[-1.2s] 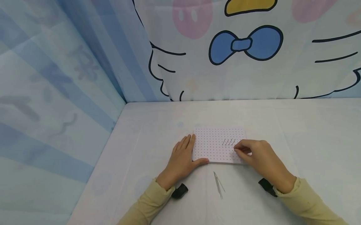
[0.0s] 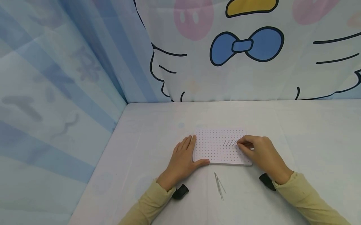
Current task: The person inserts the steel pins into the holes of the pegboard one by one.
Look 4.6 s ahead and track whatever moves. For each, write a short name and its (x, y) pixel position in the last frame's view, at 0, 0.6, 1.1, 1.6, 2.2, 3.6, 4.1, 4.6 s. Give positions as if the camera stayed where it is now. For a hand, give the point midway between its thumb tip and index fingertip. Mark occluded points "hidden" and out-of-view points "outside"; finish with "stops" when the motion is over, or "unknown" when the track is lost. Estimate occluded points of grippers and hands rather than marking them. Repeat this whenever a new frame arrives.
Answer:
steel pin: hidden hidden hidden hidden hidden (219, 171) (224, 162) (233, 152)
right hand: (238, 145) (240, 148) (231, 157) (223, 167) (217, 180) (220, 173) (224, 163) (229, 152)

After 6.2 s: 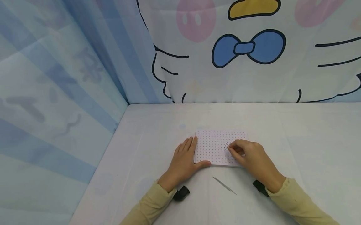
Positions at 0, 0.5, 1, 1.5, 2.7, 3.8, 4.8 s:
steel pin: hidden hidden hidden hidden (222, 176) (234, 154) (239, 150)
right hand: (230, 150) (228, 158) (222, 171) (222, 183) (224, 177) (231, 156) (233, 151)

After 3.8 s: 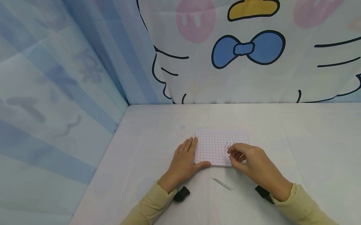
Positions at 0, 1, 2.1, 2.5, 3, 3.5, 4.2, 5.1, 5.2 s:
steel pin: (234, 154) (239, 150) (230, 148) stops
right hand: (231, 157) (233, 151) (231, 148) (233, 150) (226, 164) (222, 182) (225, 183) (223, 177) unknown

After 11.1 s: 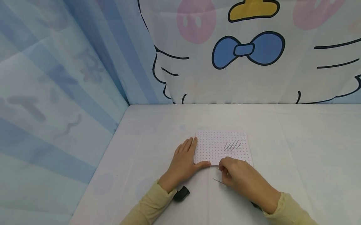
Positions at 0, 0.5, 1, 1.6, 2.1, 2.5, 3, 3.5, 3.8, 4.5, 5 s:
steel pin: (221, 171) (229, 162) (238, 155) (239, 150) (236, 148) stops
right hand: (223, 172) (229, 163) (237, 156) (238, 152) (237, 149) (236, 150) (237, 153) (227, 166) (223, 174) (222, 181) (223, 180)

